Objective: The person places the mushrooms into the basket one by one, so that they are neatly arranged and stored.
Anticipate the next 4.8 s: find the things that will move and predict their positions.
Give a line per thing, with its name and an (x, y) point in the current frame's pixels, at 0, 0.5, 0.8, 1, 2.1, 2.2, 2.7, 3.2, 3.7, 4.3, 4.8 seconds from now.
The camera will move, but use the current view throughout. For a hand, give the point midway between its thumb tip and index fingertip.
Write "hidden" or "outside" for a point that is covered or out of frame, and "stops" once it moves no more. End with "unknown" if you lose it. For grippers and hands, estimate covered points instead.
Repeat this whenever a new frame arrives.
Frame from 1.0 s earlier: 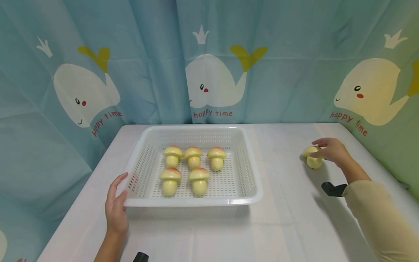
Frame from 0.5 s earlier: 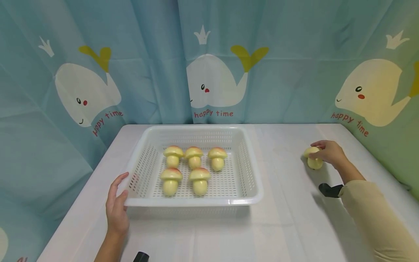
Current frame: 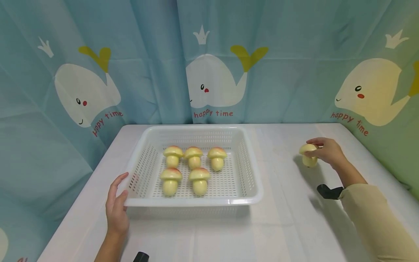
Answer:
pale yellow toy mushroom: (309, 154) (303, 153) (298, 153) (297, 153) (281, 153) (278, 152) (258, 155) (241, 161) (229, 168) (224, 171) (225, 176)
right hand: (307, 148) (299, 147) (295, 147) (293, 147) (278, 148) (275, 147) (256, 150) (237, 157) (224, 164) (219, 167) (218, 173)

